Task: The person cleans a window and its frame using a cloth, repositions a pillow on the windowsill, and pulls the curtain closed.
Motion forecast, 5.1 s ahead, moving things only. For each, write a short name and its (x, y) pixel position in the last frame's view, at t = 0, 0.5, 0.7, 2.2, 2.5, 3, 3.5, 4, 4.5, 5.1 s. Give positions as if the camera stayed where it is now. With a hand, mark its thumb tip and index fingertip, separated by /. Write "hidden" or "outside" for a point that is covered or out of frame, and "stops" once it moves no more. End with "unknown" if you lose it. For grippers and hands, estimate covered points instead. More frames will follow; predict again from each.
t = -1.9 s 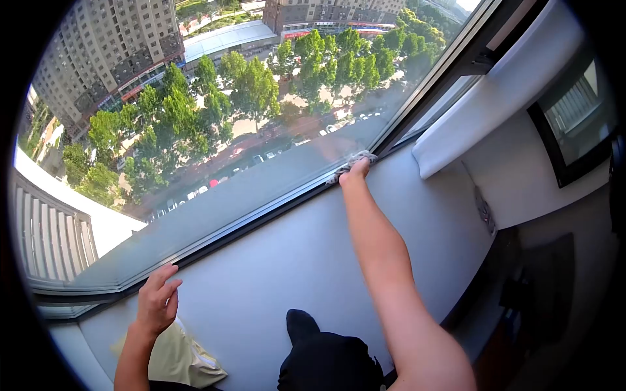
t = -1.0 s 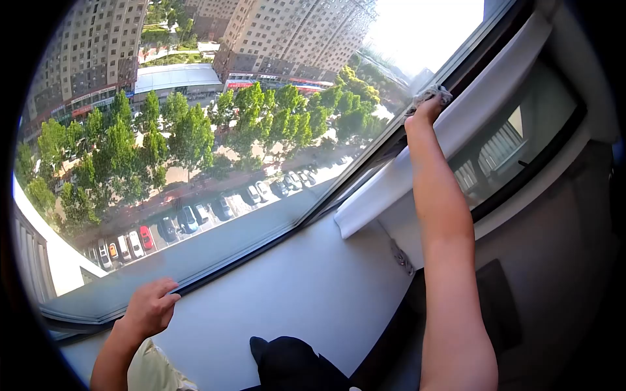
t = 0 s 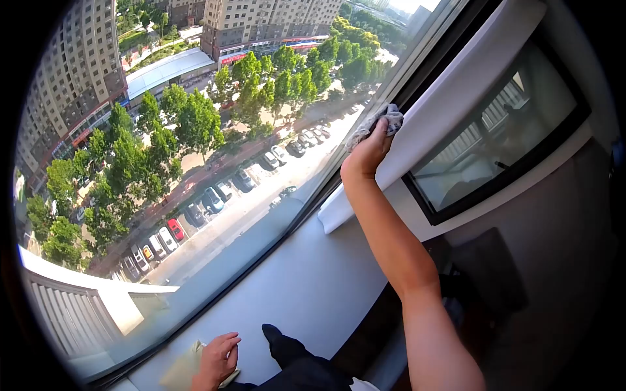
grey cleaning cloth: (381, 122) (428, 54) (446, 29) hidden hidden hidden hidden (97, 371) (132, 351) hidden
left hand: (235, 344)/(238, 338) (241, 355)/(244, 349) (245, 367)/(248, 358) outside outside outside outside outside outside outside
right hand: (388, 114)/(390, 104) (439, 48)/(428, 42) (454, 22)/(446, 17) unknown

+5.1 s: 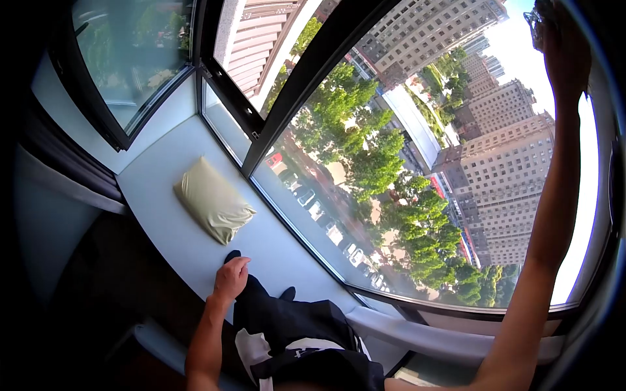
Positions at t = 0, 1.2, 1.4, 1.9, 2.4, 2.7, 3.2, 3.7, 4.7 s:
grey cleaning cloth: (542, 23) (590, 110) (492, 116) (366, 230) (604, 183) (523, 184) (369, 246) (594, 218) (447, 276)
left hand: (242, 266)/(244, 260) (271, 284)/(273, 279) (267, 287)/(269, 283) (290, 319)/(290, 314) (297, 319)/(297, 314) (290, 328)/(290, 323) (290, 345)/(290, 341) (300, 338)/(299, 333) (306, 338)/(305, 334)

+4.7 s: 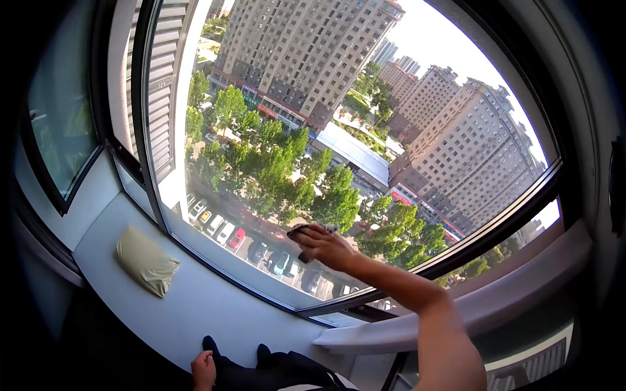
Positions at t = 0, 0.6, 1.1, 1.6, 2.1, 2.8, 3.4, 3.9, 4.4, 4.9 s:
grey cleaning cloth: (307, 238) (343, 159) (304, 290) (481, 116) (398, 210) (409, 247) (457, 234) (304, 306) (311, 309) (304, 320)
left hand: (210, 350)/(211, 347) (210, 351)/(211, 347) (210, 360)/(210, 356) (223, 329)/(225, 325) (218, 351)/(220, 348) (215, 344)/(216, 339) (197, 348)/(199, 344) (205, 340)/(207, 336) (282, 310)/(282, 298) (281, 304)/(291, 299)
right hand: (316, 230)/(306, 227) (323, 192)/(312, 180) (305, 291)/(302, 287) (498, 103)/(498, 87) (373, 236)/(366, 225) (414, 245)/(407, 238) (431, 250)/(440, 237) (321, 300)/(312, 288) (333, 299)/(311, 287) (327, 309)/(309, 306)

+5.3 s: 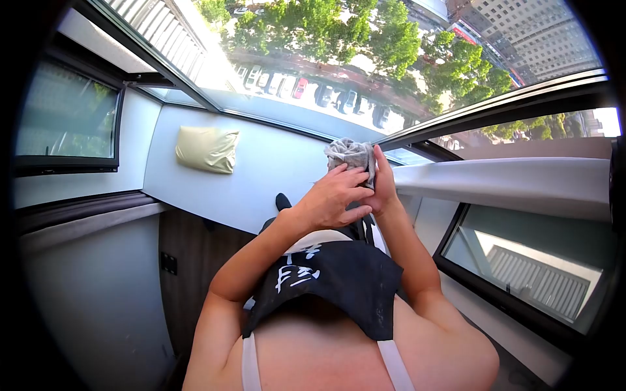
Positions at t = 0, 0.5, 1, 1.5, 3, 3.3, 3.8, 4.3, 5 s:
grey cleaning cloth: (350, 159) (345, 164) (364, 166) hidden hidden hidden hidden hidden hidden
left hand: (360, 198)/(369, 188) (336, 155)/(328, 139) (337, 147)/(335, 134) (307, 174)/(311, 173) (264, 175)/(268, 174) (251, 182)/(256, 180) (197, 186)/(199, 184) (203, 205)/(209, 205) (199, 130)/(203, 127)
right hand: (377, 143)/(347, 143) (367, 147)/(344, 145) (388, 149)/(363, 140) unknown

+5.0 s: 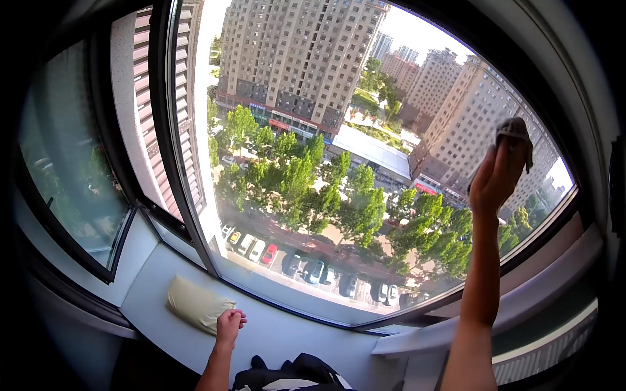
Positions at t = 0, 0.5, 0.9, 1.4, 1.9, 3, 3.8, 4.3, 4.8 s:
grey cleaning cloth: (512, 142) (512, 251) (394, 144) (175, 105) (425, 215) (222, 176) (347, 244) (443, 300) (307, 243)
left hand: (238, 312)/(241, 310) (222, 321)/(226, 320) (179, 306)/(184, 307) (170, 308)/(174, 309) (200, 312)/(203, 314) (182, 284)/(185, 283) (173, 193)/(165, 184) (164, 171)/(156, 161) (167, 202)/(163, 184)
right hand: (491, 150)/(504, 130) (520, 241)/(525, 241) (366, 141)/(390, 130) (169, 122)/(164, 107) (403, 217)/(410, 202) (209, 182)/(208, 169) (330, 247)/(328, 238) (444, 295)/(454, 293) (299, 241)/(302, 234)

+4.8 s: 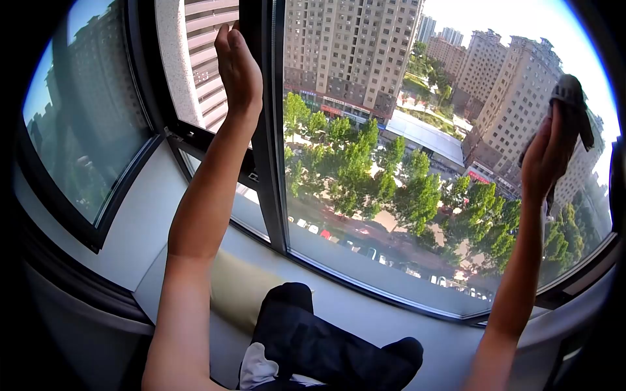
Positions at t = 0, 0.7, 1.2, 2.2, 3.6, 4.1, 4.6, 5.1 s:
grey cleaning cloth: (567, 109) (330, 67) (569, 267) (319, 175) (508, 297) (347, 205) (332, 245) (501, 305)
left hand: (233, 33)/(227, 21) (252, 36)/(232, 23) (240, 28)/(226, 21) (262, 23)/(246, 15) (217, 84)/(210, 75) (234, 111)/(229, 102) (241, 102)/(232, 97) (221, 84)/(213, 91)
right hand: (547, 115)/(554, 95) (324, 91)/(314, 79) (567, 261)/(573, 260) (287, 195)/(279, 186) (521, 289)/(525, 287) (313, 220)/(309, 207) (334, 252)/(327, 244) (499, 302)/(507, 301)

